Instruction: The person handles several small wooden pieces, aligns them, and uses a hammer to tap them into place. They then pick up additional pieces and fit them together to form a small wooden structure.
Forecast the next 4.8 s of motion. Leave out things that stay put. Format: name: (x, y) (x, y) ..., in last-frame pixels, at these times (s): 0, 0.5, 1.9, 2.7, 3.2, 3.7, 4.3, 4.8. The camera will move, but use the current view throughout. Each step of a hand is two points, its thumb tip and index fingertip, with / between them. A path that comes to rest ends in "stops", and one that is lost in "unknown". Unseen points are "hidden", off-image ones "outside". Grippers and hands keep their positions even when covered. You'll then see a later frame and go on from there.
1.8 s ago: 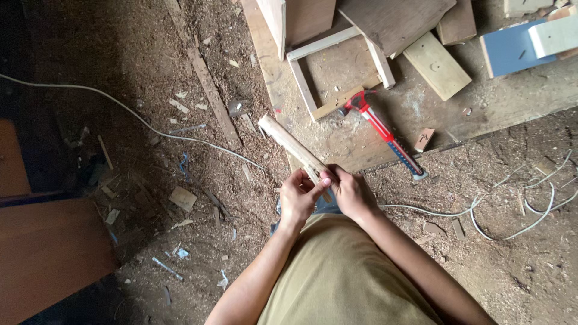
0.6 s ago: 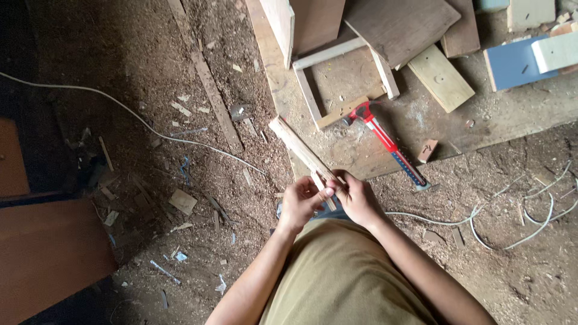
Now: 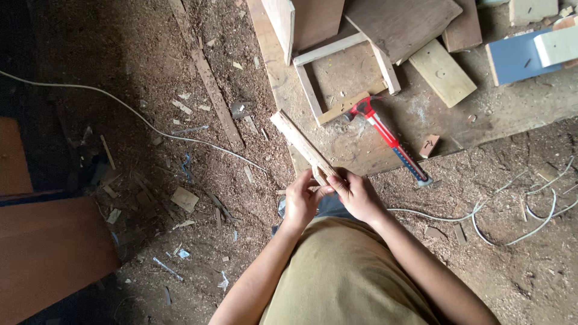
long wooden strip: (327, 168) (329, 179) (324, 184) (323, 186) (324, 185) (338, 174) (327, 173) (316, 175)
small wooden block: (320, 178) (313, 184) (313, 194) (313, 193) (311, 198) (328, 180) (312, 176) (301, 188)
left hand: (333, 189)/(324, 172) (322, 196)/(305, 174) (323, 192)/(315, 209) (321, 192)/(316, 192) (299, 204)/(304, 192) (331, 186)/(333, 187) (301, 159)/(320, 181) (283, 173)/(301, 168)
right hand: (330, 177)/(330, 184) (336, 182)/(333, 200) (333, 187)/(336, 205) (331, 209)/(332, 192) (333, 217)/(324, 196) (344, 200)/(336, 184) (342, 192)/(339, 170) (333, 205)/(327, 191)

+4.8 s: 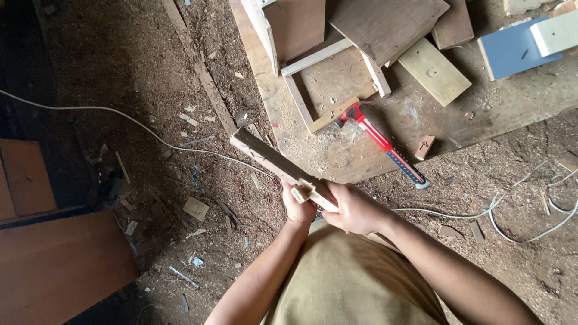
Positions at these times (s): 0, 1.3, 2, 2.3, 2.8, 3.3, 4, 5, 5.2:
long wooden strip: (309, 181) (316, 192) (314, 209) (321, 193) (326, 187) (324, 184) (322, 175) (311, 174) (313, 175)
small wooden block: (300, 193) (310, 201) (308, 222) (306, 203) (315, 196) (313, 188) (311, 176) (295, 175) (297, 175)
left hand: (280, 179)/(299, 172) (322, 202)/(307, 170) (299, 233)/(305, 194) (316, 207)/(306, 203) (321, 205)/(305, 195) (318, 196)/(311, 200) (314, 181)/(325, 194) (289, 168)/(312, 183) (292, 165)/(314, 183)
right hand: (326, 211)/(320, 197) (333, 204)/(335, 197) (323, 240)/(328, 238) (333, 208)/(332, 195) (329, 215)/(330, 206) (331, 201)/(335, 193) (331, 192)/(332, 177) (324, 196)/(321, 175) (320, 194)/(320, 174)

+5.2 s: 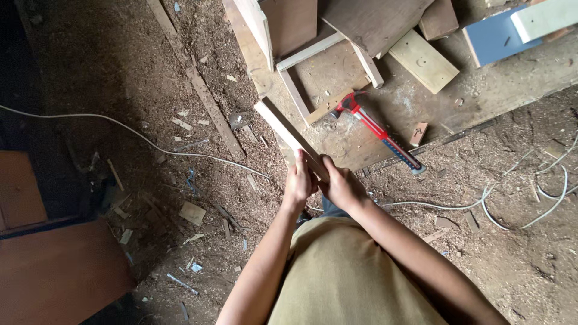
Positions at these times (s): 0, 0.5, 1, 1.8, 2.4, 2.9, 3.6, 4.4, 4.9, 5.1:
long wooden strip: (315, 162) (316, 170) (319, 177) (318, 173) (316, 170) (318, 160) (316, 153) (322, 158) (318, 160) (306, 171)
small wooden block: (301, 161) (305, 173) (304, 176) (299, 179) (299, 171) (303, 163) (302, 161) (313, 166) (309, 170) (299, 182)
left hand: (295, 151)/(317, 168) (327, 188)/(318, 160) (319, 188)/(300, 166) (310, 178)/(299, 188) (313, 169)/(293, 181) (300, 154)/(300, 170) (284, 145)/(306, 156) (322, 172)/(304, 168) (294, 159)/(307, 161) (270, 171)/(297, 162)
right hand: (324, 180)/(323, 160) (326, 194)/(323, 178) (327, 204)/(318, 186) (325, 192)/(322, 179) (326, 188)/(324, 173) (319, 181)/(326, 165) (322, 183)/(317, 175) (339, 174)/(338, 162) (334, 178)/(336, 169) (326, 190)/(325, 181)

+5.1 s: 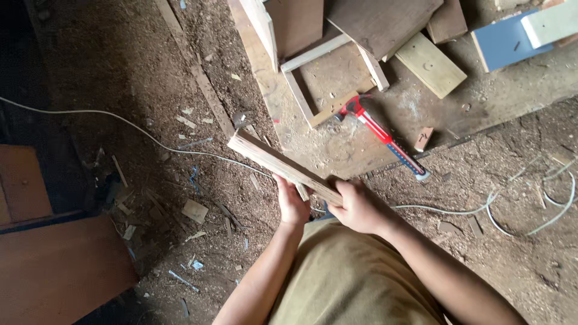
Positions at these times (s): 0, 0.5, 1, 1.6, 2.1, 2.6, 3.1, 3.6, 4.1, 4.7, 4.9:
long wooden strip: (309, 181) (324, 171) (328, 163) (317, 169) (313, 172) (311, 172) (312, 182) (314, 182) (313, 182) (315, 169) (323, 162)
small wooden block: (302, 190) (312, 178) (317, 167) (308, 171) (303, 171) (301, 171) (303, 184) (303, 180) (303, 175) (302, 168) (310, 161)
left hand: (273, 178)/(300, 170) (295, 169)/(324, 170) (323, 171)/(324, 188) (308, 171)/(319, 178) (298, 168)/(312, 191) (295, 163)/(303, 189) (312, 185)/(301, 176) (313, 185)/(293, 191) (310, 187)/(301, 179) (303, 168)/(315, 168) (305, 159)/(319, 178)
right hand: (329, 201)/(328, 192) (327, 198)/(324, 190) (338, 186)/(340, 174) (326, 193)/(331, 177) (329, 193)/(326, 182) (329, 188)/(326, 174) (322, 207)/(318, 192) (323, 202)/(323, 189) (321, 202)/(318, 185) (324, 194)/(325, 177) (326, 189)/(328, 171)

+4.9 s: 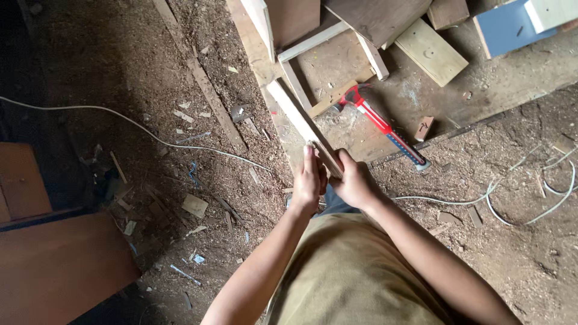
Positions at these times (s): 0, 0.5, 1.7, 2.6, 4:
long wooden strip: (325, 151) (324, 152) (322, 155) (326, 152) (329, 132)
left hand: (306, 148)/(321, 168) (311, 152)/(321, 162) (301, 154)/(317, 175) (311, 155)/(321, 148) (320, 128)/(328, 144)
right hand: (329, 178)/(330, 160) (339, 181)/(339, 163) (332, 184)/(324, 164) (335, 182)/(328, 172) (342, 153)/(341, 136)

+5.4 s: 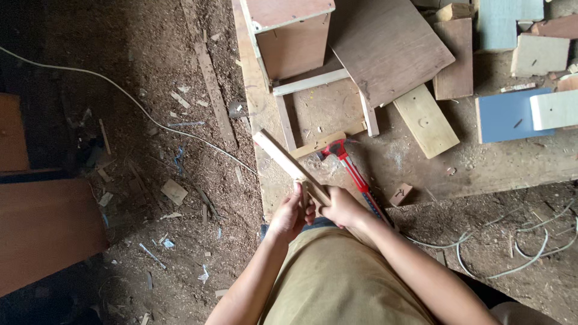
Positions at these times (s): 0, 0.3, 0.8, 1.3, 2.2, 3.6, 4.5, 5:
long wooden strip: (309, 183) (303, 183) (320, 191) (324, 178) (321, 138) (306, 180) (307, 182) (305, 187)
small wooden block: (301, 194) (299, 193) (304, 174) (285, 184) (297, 192) stops
red claw hammer: (358, 179) (358, 179) (358, 179) (358, 179) (358, 179) (356, 180) (412, 195) (380, 219)
left hand: (294, 185)/(308, 198) (292, 184)/(308, 199) (303, 172)/(306, 200) (289, 186)/(291, 193) (314, 192)/(307, 170) (302, 190)/(295, 173) (300, 190)/(297, 174) (304, 188)/(310, 180)
right hand: (321, 210)/(316, 204) (317, 206)/(314, 200) (323, 188)/(326, 183) (327, 197)/(325, 177) (313, 164)/(317, 142) (355, 189)/(361, 178) (401, 202)/(417, 198) (358, 225)/(381, 219)

